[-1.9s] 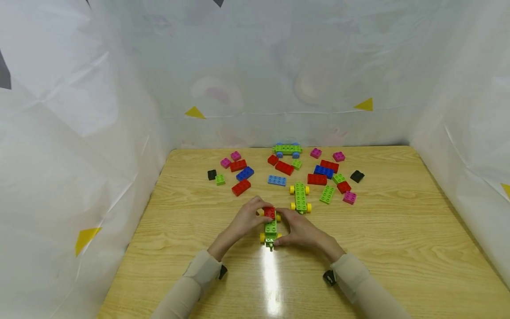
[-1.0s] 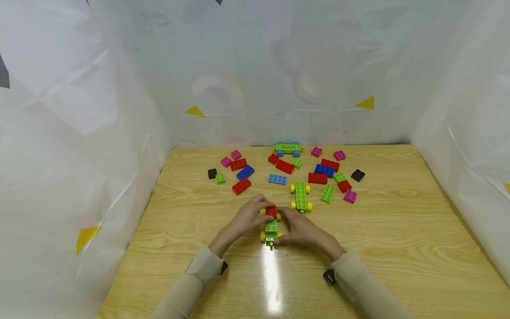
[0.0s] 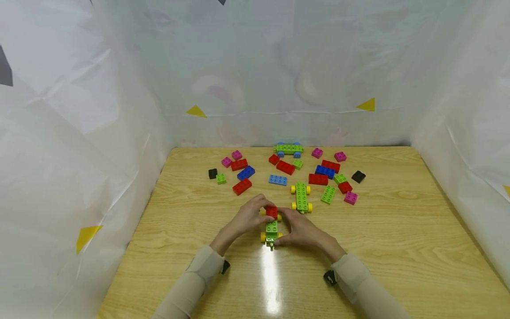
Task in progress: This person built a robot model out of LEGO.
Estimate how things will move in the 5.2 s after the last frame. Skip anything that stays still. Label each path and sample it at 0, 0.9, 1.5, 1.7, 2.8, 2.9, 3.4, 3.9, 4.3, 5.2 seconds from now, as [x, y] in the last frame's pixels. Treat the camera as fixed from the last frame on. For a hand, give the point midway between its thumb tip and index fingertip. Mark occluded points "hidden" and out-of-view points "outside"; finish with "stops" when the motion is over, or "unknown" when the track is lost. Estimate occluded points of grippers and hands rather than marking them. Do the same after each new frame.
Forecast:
green LEGO car with yellow wheels: [272, 229] [271, 230] [271, 230] [271, 230] [271, 225] [270, 223] [264, 211] [260, 197] [260, 195] [259, 191]
red square LEGO brick: [272, 212] [271, 213] [271, 213] [271, 212] [271, 208] [269, 206] [261, 195] [259, 182] [258, 179] [258, 176]
left hand: [277, 214] [276, 215] [277, 216] [276, 215] [276, 207] [275, 206] [267, 194] [263, 181] [263, 178] [263, 175]

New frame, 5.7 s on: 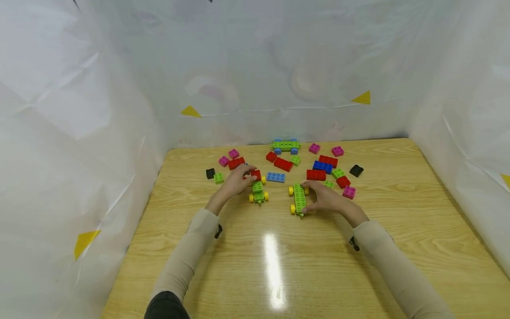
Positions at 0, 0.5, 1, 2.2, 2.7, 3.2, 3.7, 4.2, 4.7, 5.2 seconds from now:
green LEGO car base with yellow wheels: [300, 199] [300, 202] [299, 205] [298, 211] stops
left hand: [258, 171] [264, 173] [292, 202] [297, 210] stops
right hand: [304, 198] [304, 201] [304, 203] [303, 210] [303, 211] [303, 211] [332, 190] [354, 191] [352, 193] [347, 192]

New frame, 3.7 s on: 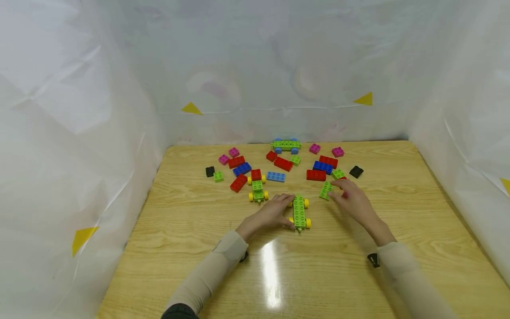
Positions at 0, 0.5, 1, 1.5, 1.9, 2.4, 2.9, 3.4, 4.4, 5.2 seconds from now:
pink square LEGO brick: [349, 193] [348, 193] [348, 192] [344, 191] [327, 194] [310, 201] [303, 203] [301, 203] stops
right hand: [332, 190] [354, 192] [352, 194] [347, 193] [331, 196] [314, 202] [306, 204] [303, 205] stops

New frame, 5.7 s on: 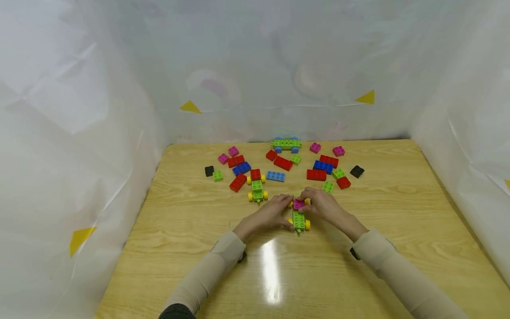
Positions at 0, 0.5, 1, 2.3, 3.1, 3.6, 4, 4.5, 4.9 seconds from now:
lime green rectangular LEGO plate: [328, 188] [328, 188] [328, 188] [325, 190] [322, 192] [307, 201] [301, 206] stops
right hand: [301, 207] [301, 208] [301, 207] [326, 189] [323, 193] [308, 203] [303, 208] stops

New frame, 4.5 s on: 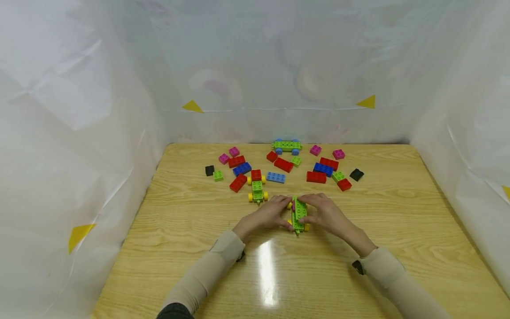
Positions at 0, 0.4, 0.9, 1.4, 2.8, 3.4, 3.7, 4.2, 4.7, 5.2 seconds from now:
right hand: [301, 210] [301, 210] [300, 211] [299, 210] [299, 211] [299, 210] [299, 208] [318, 189] [334, 181] [343, 182]

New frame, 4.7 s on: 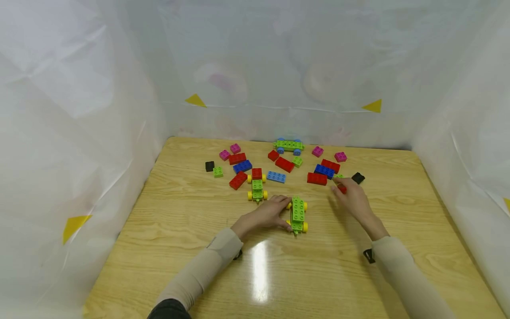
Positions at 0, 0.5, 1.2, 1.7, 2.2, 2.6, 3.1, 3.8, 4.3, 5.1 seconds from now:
red square LEGO brick: [342, 188] [344, 187] [343, 189] [321, 191] [305, 199] [302, 201] stops
right hand: [336, 184] [344, 185] [347, 189] [325, 190] [309, 200] [304, 202] [302, 203] stops

